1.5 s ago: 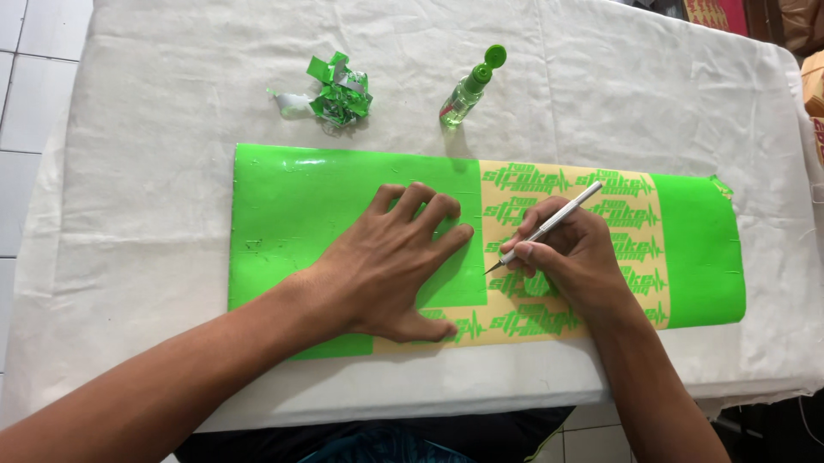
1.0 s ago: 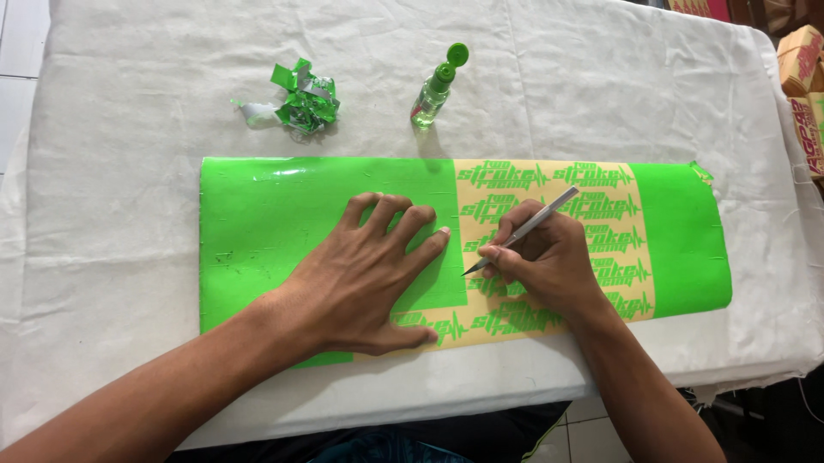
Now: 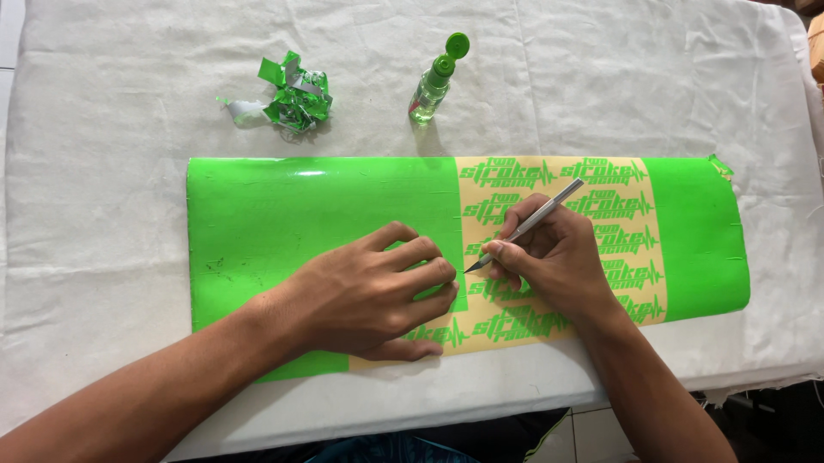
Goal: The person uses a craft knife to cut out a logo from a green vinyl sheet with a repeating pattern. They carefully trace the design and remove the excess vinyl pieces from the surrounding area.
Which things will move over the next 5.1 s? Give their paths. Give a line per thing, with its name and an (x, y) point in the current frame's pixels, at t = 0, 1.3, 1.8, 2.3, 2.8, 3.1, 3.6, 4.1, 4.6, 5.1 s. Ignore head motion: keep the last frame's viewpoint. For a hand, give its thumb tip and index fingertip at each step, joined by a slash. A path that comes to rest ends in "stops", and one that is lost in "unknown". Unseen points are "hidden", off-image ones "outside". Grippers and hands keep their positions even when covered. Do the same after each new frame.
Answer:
silver craft knife: (525, 226) (530, 223) (531, 224) (533, 224) (535, 222) (544, 231) (526, 254) (521, 253) (520, 251) (510, 255)
strip of excess green vinyl: hidden (456, 287) (457, 287) (455, 290) (446, 290) (440, 289) (436, 289) (431, 294) (426, 294) (424, 294)
left hand: (448, 344)/(441, 294) (442, 383)/(469, 305) (446, 389)/(464, 302) (454, 382)/(446, 317) (433, 373)/(438, 314) (424, 373)/(426, 312) (428, 371)/(420, 311) (430, 351)/(411, 319) (415, 366)/(406, 321) (407, 366)/(403, 316)
right hand: (486, 245)/(506, 233) (492, 245)/(512, 233) (492, 249)/(512, 234) (493, 246)/(514, 234) (498, 241)/(513, 233) (495, 258)/(505, 243) (476, 275)/(492, 267) (472, 272)/(490, 271) (468, 268)/(488, 267) (460, 274)/(478, 271)

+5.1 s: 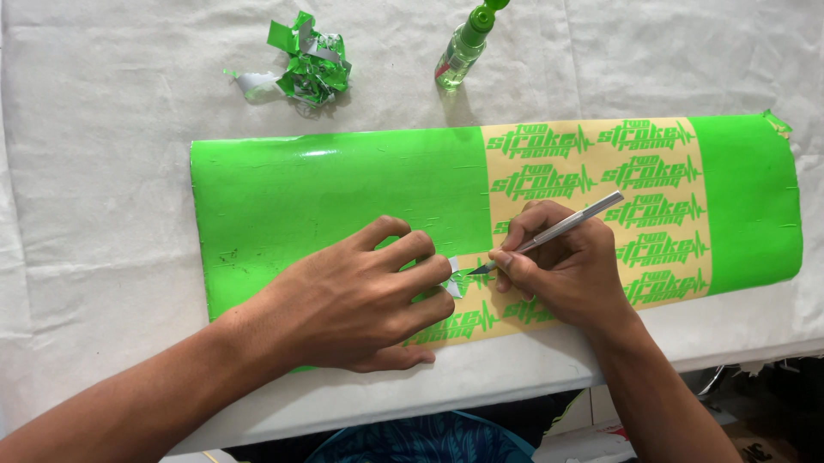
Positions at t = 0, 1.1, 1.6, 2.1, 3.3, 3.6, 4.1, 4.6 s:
silver craft knife: (547, 233) (545, 228) (569, 222) (546, 244) (532, 250) (527, 248) (546, 240) (531, 234)
strip of excess green vinyl: (456, 277) (449, 278) (446, 279) (443, 279) (438, 277) (434, 277) stops
left hand: (440, 351)/(434, 301) (436, 367)/(420, 304) (434, 371)/(425, 304) (427, 365)/(410, 297) (432, 363)/(393, 297) (430, 362)/(396, 293) (430, 360)/(391, 294) (430, 362)/(384, 298)
right hand: (492, 254)/(511, 251) (492, 248)/(513, 244) (511, 238)/(536, 227) (489, 260)/(513, 256) (480, 265)/(496, 261) (476, 267)/(490, 259) (493, 257)/(512, 252) (478, 246)/(498, 245)

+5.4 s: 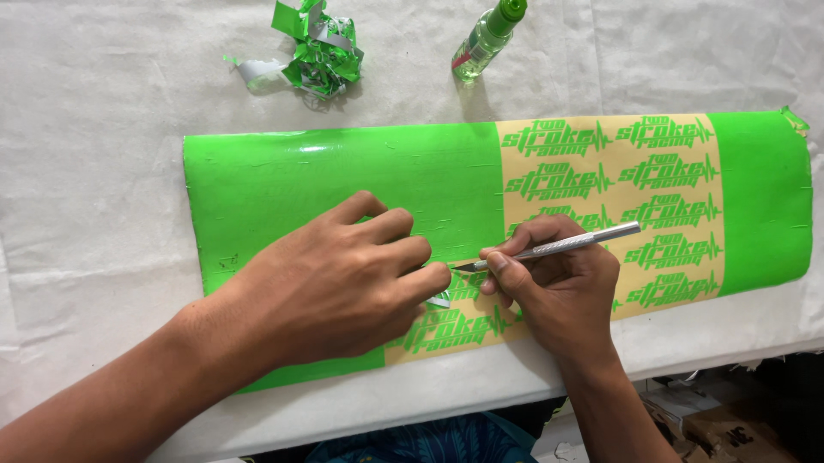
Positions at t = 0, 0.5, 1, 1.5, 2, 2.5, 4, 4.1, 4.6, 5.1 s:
silver craft knife: (547, 248) (549, 248) (548, 247) (545, 244) (543, 248) (579, 243) (545, 258) (546, 257) (541, 260) (536, 258)
strip of excess green vinyl: (442, 293) (434, 289) (432, 288) (430, 289) (427, 290) (424, 291) (414, 293) stops
left hand: (425, 289)/(413, 287) (417, 279)/(398, 283) (407, 276)/(394, 281) (407, 276)/(397, 280) (404, 278)/(399, 278) (407, 281)/(399, 282) (382, 288)/(388, 286) (379, 282)/(387, 285) (371, 286)/(383, 285) (369, 290)/(380, 286)
right hand: (487, 253)/(512, 254) (488, 254)/(511, 255) (485, 253)/(509, 255) (486, 250)/(503, 253) (486, 260)/(505, 256) (527, 249)/(552, 249) (483, 263)/(506, 265) (481, 261)/(505, 267) (477, 264)/(500, 266) (475, 265)/(495, 267)

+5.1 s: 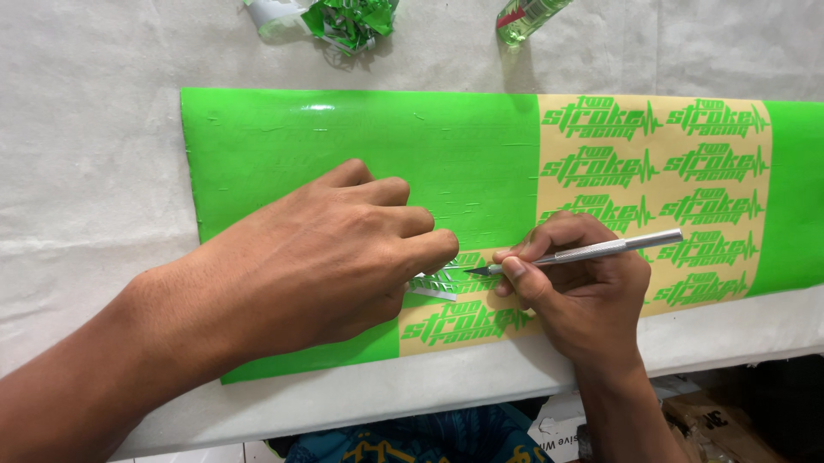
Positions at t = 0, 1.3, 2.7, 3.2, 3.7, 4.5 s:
silver craft knife: (575, 253) (575, 255) (544, 247) (574, 251) (568, 248) (562, 258)
strip of excess green vinyl: (435, 283) (434, 284) (430, 289) (418, 286) (417, 280) (412, 280)
left hand: (390, 277)/(403, 274) (391, 286)/(404, 276) (399, 266)/(429, 259) (375, 261)/(400, 260) (365, 278)/(395, 259) (356, 278)/(386, 259)
right hand: (505, 256)/(528, 259) (506, 259)/(532, 260) (470, 255)/(491, 249) (501, 246)/(533, 254) (501, 249)/(529, 250) (495, 256)/(516, 261)

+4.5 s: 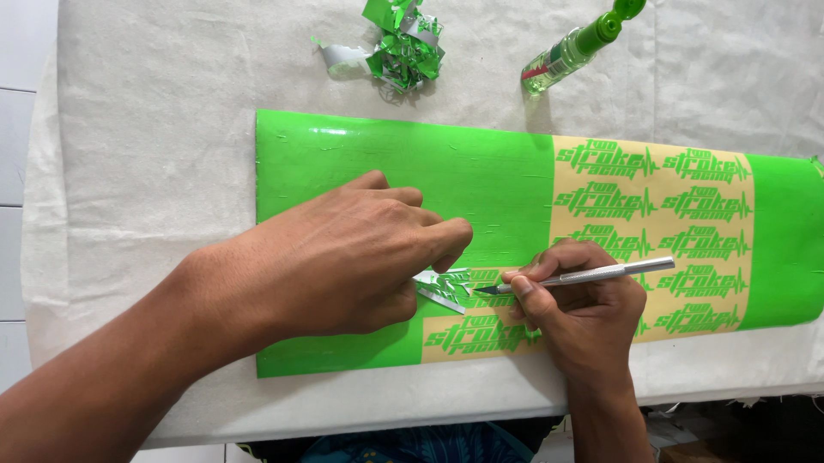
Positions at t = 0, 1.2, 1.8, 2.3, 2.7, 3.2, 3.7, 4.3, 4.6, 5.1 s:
silver craft knife: (575, 277) (564, 270) (582, 273) (574, 287) (569, 288) (571, 290) (566, 291) (553, 298) (578, 261) (566, 262)
left hand: (392, 285)/(421, 268) (383, 276)/(415, 266) (377, 277)/(407, 266) (379, 277)/(407, 267) (377, 278)/(400, 267) (375, 278)/(398, 269) (374, 278)/(397, 267) (370, 274)/(394, 269) (377, 273)/(398, 271) (369, 272)/(394, 268)
right hand: (515, 273)/(534, 278) (508, 272)/(526, 273) (525, 277)/(548, 280) (507, 284)/(532, 290) (502, 288)/(524, 292) (504, 291)/(529, 295) (499, 292)/(525, 299) (489, 301)/(507, 303) (524, 265)/(544, 265) (511, 260)/(530, 262)

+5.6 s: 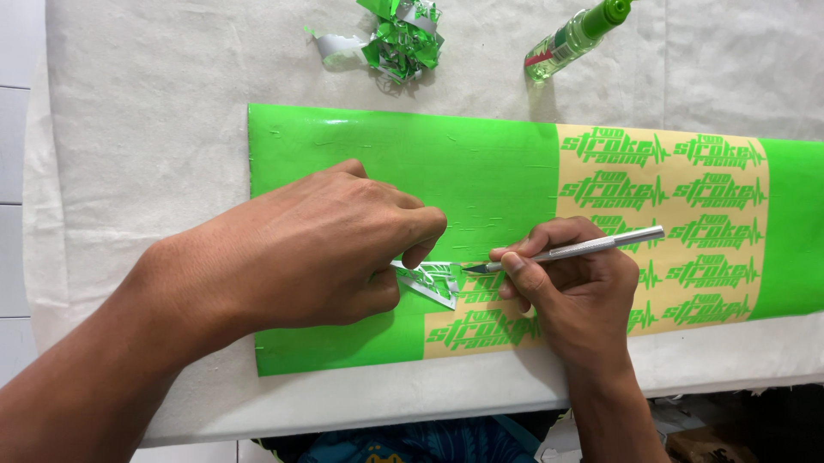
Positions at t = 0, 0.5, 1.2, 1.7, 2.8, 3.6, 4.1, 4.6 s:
silver craft knife: (564, 251) (575, 261) (566, 261) (572, 281) (561, 261) (554, 259) (554, 262) (545, 265)
strip of excess green vinyl: (429, 280) (429, 278) (427, 279) (426, 281) (408, 273) stops
left hand: (366, 272)/(389, 265) (367, 277)/(386, 264) (366, 278)/(385, 266) (364, 276)/(378, 269) (344, 264)/(355, 254) (340, 260)/(352, 253) stops
right hand: (505, 254)/(529, 253) (509, 261)/(535, 266) (502, 263)/(524, 263) (509, 291)/(530, 290) (500, 262)/(519, 263) (491, 265)/(510, 261) (492, 265)/(510, 266) (483, 270)/(502, 268)

